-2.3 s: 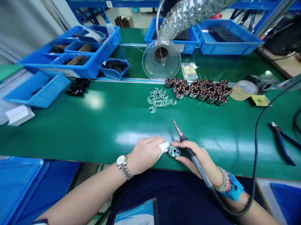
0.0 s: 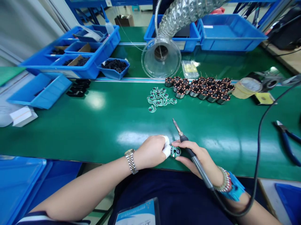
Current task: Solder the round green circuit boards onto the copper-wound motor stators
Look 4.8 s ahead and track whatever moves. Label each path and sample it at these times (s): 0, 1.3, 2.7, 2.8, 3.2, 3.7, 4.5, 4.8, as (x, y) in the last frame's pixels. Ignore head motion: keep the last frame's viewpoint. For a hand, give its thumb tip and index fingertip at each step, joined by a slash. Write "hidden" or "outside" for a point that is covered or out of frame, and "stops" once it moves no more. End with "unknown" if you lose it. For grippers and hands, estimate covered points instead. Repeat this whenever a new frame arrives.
soldering iron: (192, 154) (193, 155) (196, 96) (196, 99) (211, 127) (216, 133) (226, 131) (233, 128)
stator with green circuit board attached: (175, 151) (177, 153) (107, 109) stops
copper-wound motor stator: hidden hidden hidden (193, 96) (183, 135) stops
pile of round green circuit boards: (160, 98) (160, 98) (160, 98) (160, 98) (163, 98) (168, 99) (190, 118) (202, 118)
left hand: (167, 148)/(165, 152) (167, 160)/(172, 150) (136, 123)/(131, 108) (145, 124)/(143, 111) (166, 106)/(157, 88) (169, 112)/(168, 96) (200, 113)/(200, 107) (184, 101)/(184, 100)
right hand: (179, 158)/(176, 145) (180, 159)/(179, 147) (195, 95)/(188, 86) (194, 101)/(187, 91) (197, 130)/(198, 119) (200, 133)/(207, 122) (208, 130)/(217, 118) (215, 126)/(227, 114)

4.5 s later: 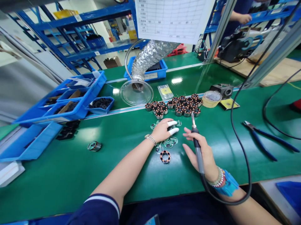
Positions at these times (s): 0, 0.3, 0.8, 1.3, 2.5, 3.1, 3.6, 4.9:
soldering iron: (197, 145) (203, 140) (201, 142) (182, 151) (165, 119) (172, 150) (169, 153) (162, 171)
copper-wound motor stator: (165, 157) (165, 157) (165, 157) (165, 157) (166, 157) (155, 172) (154, 174) (153, 178)
round green circuit board: hidden hidden hidden hidden hidden (163, 150) (163, 150) (151, 176)
pile of round green circuit boards: (169, 137) (177, 136) (182, 140) (188, 132) (192, 134) stops
left hand: (178, 130)/(178, 124) (162, 122)/(163, 121) (172, 119)/(176, 117) (168, 144)/(174, 139) (168, 170)/(167, 151) (147, 183)/(145, 166) (152, 198)/(158, 193) (152, 174)/(152, 177)
right hand: (185, 146)/(187, 135) (190, 141)/(195, 129) (189, 143)/(192, 131) (180, 151)/(172, 143) (164, 124)/(160, 115) (172, 156)/(161, 147) (164, 154)/(159, 148) (155, 173)/(147, 169)

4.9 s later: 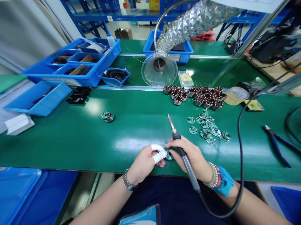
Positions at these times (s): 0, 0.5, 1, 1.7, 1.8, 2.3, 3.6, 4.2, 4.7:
soldering iron: (182, 152) (175, 155) (202, 165) (208, 173) (207, 173) (208, 173) (188, 158) stops
right hand: (173, 152)/(168, 147) (169, 156)/(163, 151) (186, 159)/(181, 152) (190, 167)/(179, 163) (190, 167)/(179, 163) (192, 168)/(181, 164) (175, 159)/(171, 148) stops

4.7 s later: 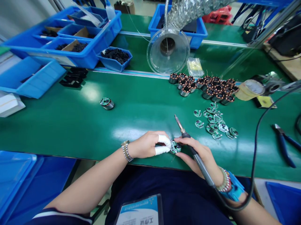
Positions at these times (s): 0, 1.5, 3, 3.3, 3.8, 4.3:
soldering iron: (194, 152) (212, 185) (192, 157) (187, 150) (198, 150) (231, 162)
left hand: (169, 150)/(170, 150) (168, 149)/(168, 151) (175, 149)/(173, 150) stops
right hand: (179, 154)/(178, 142) (196, 173)/(185, 166) (178, 159)/(179, 145) (178, 148)/(174, 142) (184, 149)/(181, 142) (209, 158)/(200, 154)

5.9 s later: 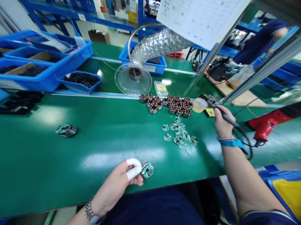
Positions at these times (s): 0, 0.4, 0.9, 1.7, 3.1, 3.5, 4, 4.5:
soldering iron: (223, 114) (200, 144) (164, 166) (164, 167) (163, 171) (166, 169) stops
left hand: (143, 168)/(141, 173) (145, 168)/(143, 171) (147, 166)/(145, 168) (142, 174)/(146, 171) (140, 174)/(145, 167) (142, 185)/(148, 172) (143, 164)/(142, 166) (144, 164)/(145, 168)
right hand: (213, 111)/(212, 107) (185, 141)/(186, 135) (153, 171)/(150, 159) (152, 172)/(150, 160) (152, 172)/(149, 162) (155, 173)/(152, 164) stops

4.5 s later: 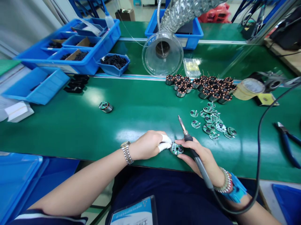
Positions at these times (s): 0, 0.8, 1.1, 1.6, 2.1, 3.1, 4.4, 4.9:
soldering iron: (194, 153) (194, 153) (194, 153) (194, 153) (194, 153) (195, 154) (195, 154) (205, 150)
left hand: (169, 145)/(170, 148) (169, 148)/(170, 146) (168, 148)/(167, 148) (169, 145)/(165, 149) (166, 144)/(171, 146) (167, 152)/(173, 148) (170, 149)/(175, 147) (180, 159)/(181, 137)
right hand: (181, 155)/(180, 146) (181, 155)/(181, 146) (181, 155)/(180, 146) (181, 156)/(180, 146) (181, 156)/(180, 147) (181, 156)/(180, 147) (181, 156)/(182, 146) (188, 152)/(193, 141)

